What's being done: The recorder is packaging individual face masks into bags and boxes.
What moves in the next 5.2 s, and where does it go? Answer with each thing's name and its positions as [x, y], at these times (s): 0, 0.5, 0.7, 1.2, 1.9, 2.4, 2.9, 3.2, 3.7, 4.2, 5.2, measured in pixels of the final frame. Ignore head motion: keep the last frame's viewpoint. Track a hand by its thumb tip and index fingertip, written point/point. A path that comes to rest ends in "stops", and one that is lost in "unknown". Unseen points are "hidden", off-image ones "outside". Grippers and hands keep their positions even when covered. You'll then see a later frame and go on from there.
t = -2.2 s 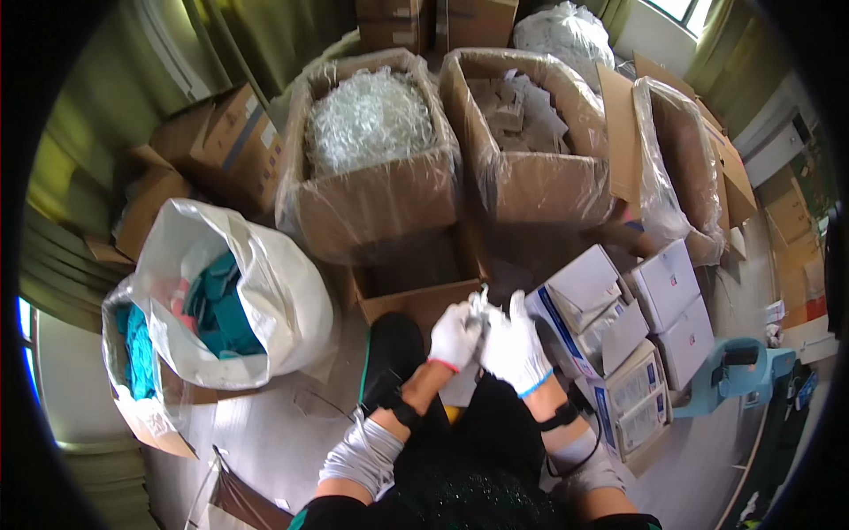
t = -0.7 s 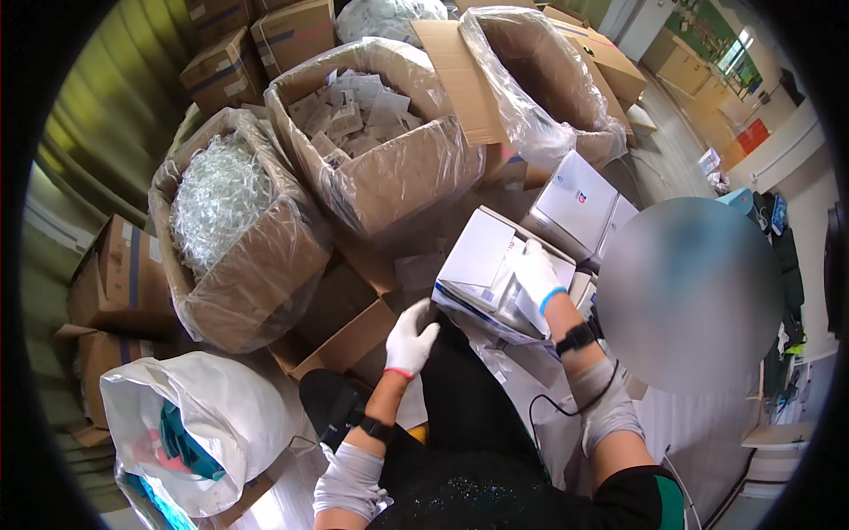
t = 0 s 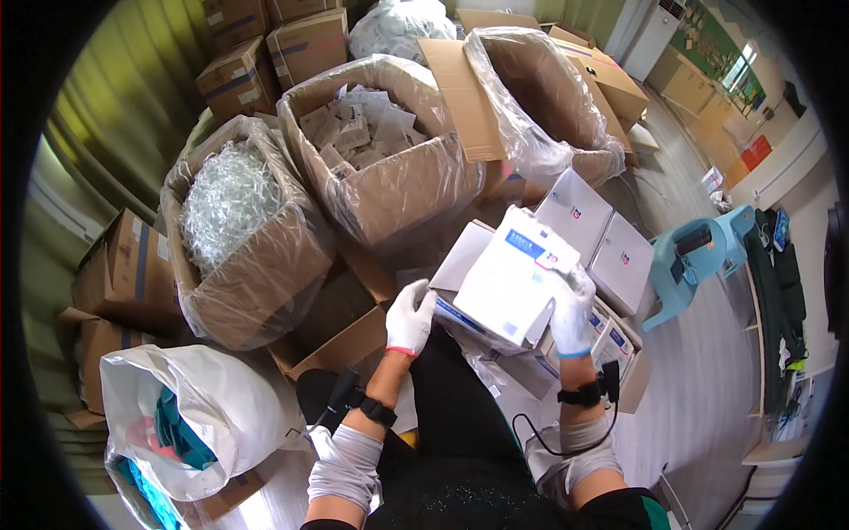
white and blue mask packet: [517, 276] [456, 334] [418, 363] [406, 409] [398, 435] [397, 454] [405, 428] [357, 395] [380, 423] [375, 399] [390, 320]
teal folded face masks: hidden hidden hidden hidden hidden hidden [404, 398] [347, 357] [370, 403] [252, 434] [263, 378]
left hand: [434, 295]/[427, 281] [429, 345]/[423, 324] [415, 374]/[409, 362] [401, 402]/[401, 394] [388, 431]/[384, 433] [382, 405]/[374, 398] [388, 416]/[392, 417] [300, 382]/[309, 386] [375, 436]/[344, 413] [190, 423]/[193, 405] [241, 384]/[241, 374]
right hand: [549, 274]/[550, 254] [477, 332]/[471, 321] [453, 345]/[451, 324] [409, 389]/[414, 382] [409, 327]/[399, 341] [385, 406]/[386, 400] [420, 320]/[416, 331] [407, 380]/[394, 377] [401, 393]/[402, 385] [417, 384]/[413, 377] [430, 317]/[437, 313]

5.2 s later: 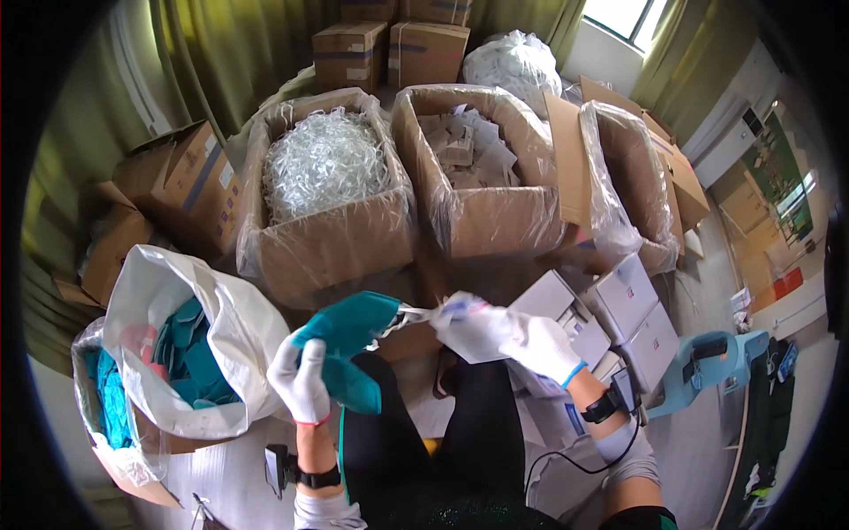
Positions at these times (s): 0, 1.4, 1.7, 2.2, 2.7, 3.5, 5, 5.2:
teal folded face masks: [345, 342] [370, 368] [389, 357] [421, 341] [408, 334] [465, 383] [437, 359] [368, 448]
bundle of white elastic straps: [405, 319] [402, 334] [401, 415] [459, 371] [459, 407] [459, 437] [473, 302] [562, 263]
left hand: [318, 341]/[320, 331] [309, 331]/[337, 318] [330, 333]/[354, 335] [430, 370]/[412, 330] [405, 347]/[403, 332] [440, 390]/[445, 429] [452, 388]/[454, 384] [361, 424]/[363, 420]
right hand: [509, 338]/[514, 337] [394, 363]/[389, 353] [406, 381]/[411, 364] [446, 349]/[437, 338] [451, 355]/[443, 374] [450, 374]/[430, 375] [468, 310]/[470, 298] [555, 258]/[548, 248]

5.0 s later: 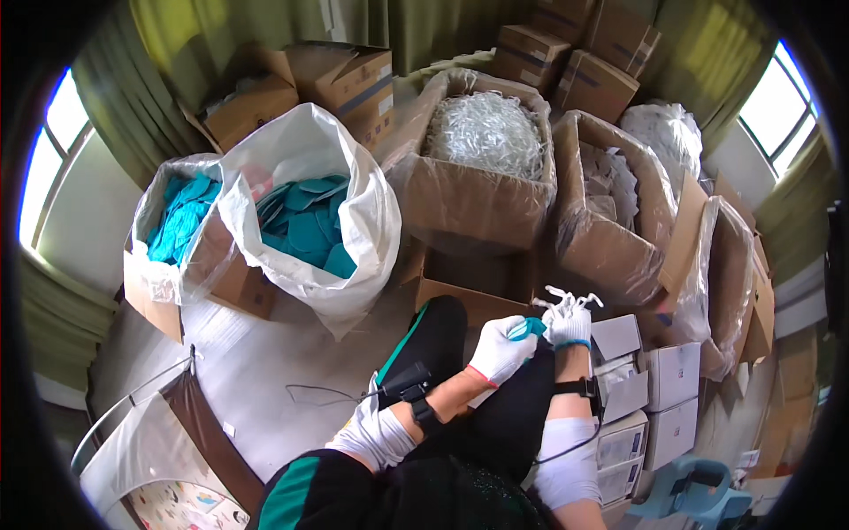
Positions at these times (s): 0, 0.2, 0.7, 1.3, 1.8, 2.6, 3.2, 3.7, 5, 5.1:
teal folded face masks: [527, 329] [454, 356] [305, 198] stops
bundle of white elastic straps: [568, 306] [647, 314] [578, 289] [560, 308] [569, 314] [647, 329] [603, 343] [609, 339] [641, 344] [632, 343]
left hand: [538, 348]/[540, 347] [456, 335]/[458, 333] [298, 213]/[309, 218] [521, 314]/[531, 273] [519, 326]/[526, 315] [498, 333]/[502, 340] [572, 317]/[579, 329] [551, 363]/[532, 383] [542, 346]/[551, 363] [559, 349]/[569, 364]
right hand: [561, 309]/[566, 302] [645, 306]/[642, 296] [605, 273]/[590, 277] [582, 280]/[560, 285] [556, 308]/[545, 317] [664, 304]/[653, 286] [618, 311]/[614, 323] [615, 308]/[602, 318] [670, 308]/[664, 329] [659, 305]/[651, 330]

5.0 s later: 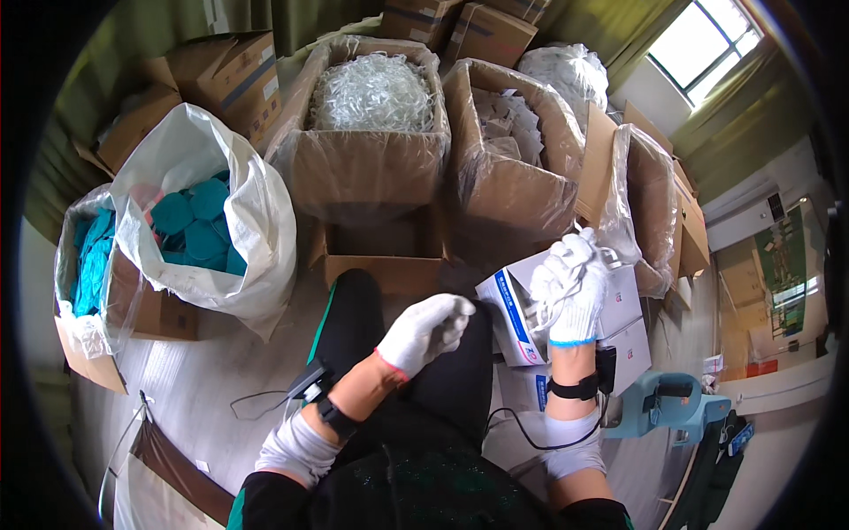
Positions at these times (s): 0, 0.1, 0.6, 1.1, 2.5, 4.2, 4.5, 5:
bundle of white elastic straps: [564, 276] [553, 276] [526, 284] [490, 348] [509, 357] [414, 272] [362, 253] hidden
left hand: [452, 300]/[467, 315] [471, 299]/[488, 312] [479, 302]/[471, 327] [471, 326]/[462, 346] [483, 353]/[467, 382] [406, 278]/[413, 269] [376, 243]/[376, 251] [370, 154]/[374, 157]
right hand: [588, 232]/[585, 255] [575, 232]/[571, 259] [519, 264]/[512, 279] [486, 331]/[483, 351] [525, 342]/[521, 356] [431, 306]/[421, 290] [462, 325]/[461, 319] [457, 335]/[457, 330]

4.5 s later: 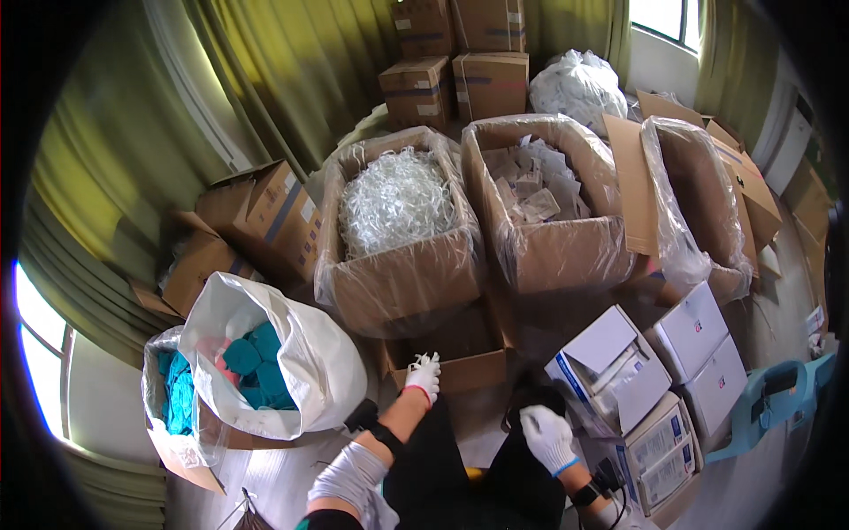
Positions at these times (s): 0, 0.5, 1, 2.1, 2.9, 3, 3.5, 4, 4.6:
white and blue mask packet: hidden hidden [631, 372] [622, 400] [628, 399] [634, 401] [586, 420] [520, 439] [544, 495]
left hand: [436, 352]/[436, 361] [407, 268]/[414, 268] [459, 408]/[466, 409] [572, 418]/[597, 398] [575, 418]/[593, 401] [579, 417]/[591, 402] [584, 430]/[581, 420] [519, 439]/[516, 435] [522, 499]/[526, 498]
right hand: [525, 421]/[524, 415] [526, 428]/[523, 424] [576, 399]/[583, 386] [639, 389]/[653, 382] [647, 400]/[657, 395] [658, 408]/[666, 405] [602, 429]/[613, 408] [537, 436]/[543, 427] [550, 387]/[547, 395]

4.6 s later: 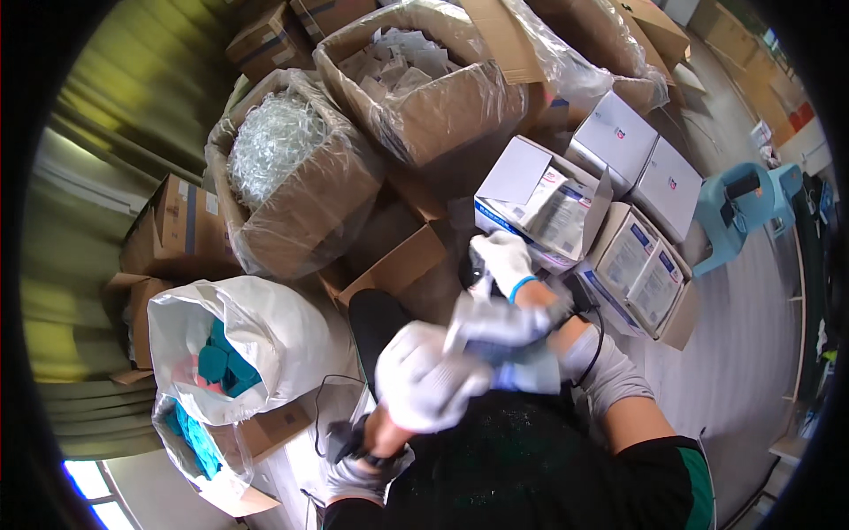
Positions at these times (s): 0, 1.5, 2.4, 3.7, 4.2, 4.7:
white and blue mask packet: [504, 344] [411, 289] [414, 300] [470, 265] [452, 297] [452, 317]
teal face mask with white straps: hidden hidden [406, 304] [400, 315] [272, 360] [378, 384]
teal face mask with white straps: hidden hidden hidden hidden [427, 290] [432, 311]
left hand: [480, 358]/[482, 355] [337, 275]/[354, 279] [401, 313]/[392, 295] [372, 362]/[361, 305] [235, 342]/[238, 332] [400, 336]/[396, 322]
right hand: [480, 238]/[483, 248] [447, 270]/[441, 280] [443, 308]/[443, 294] [498, 287]/[498, 274] [503, 295]/[498, 286] [495, 301]/[488, 294]

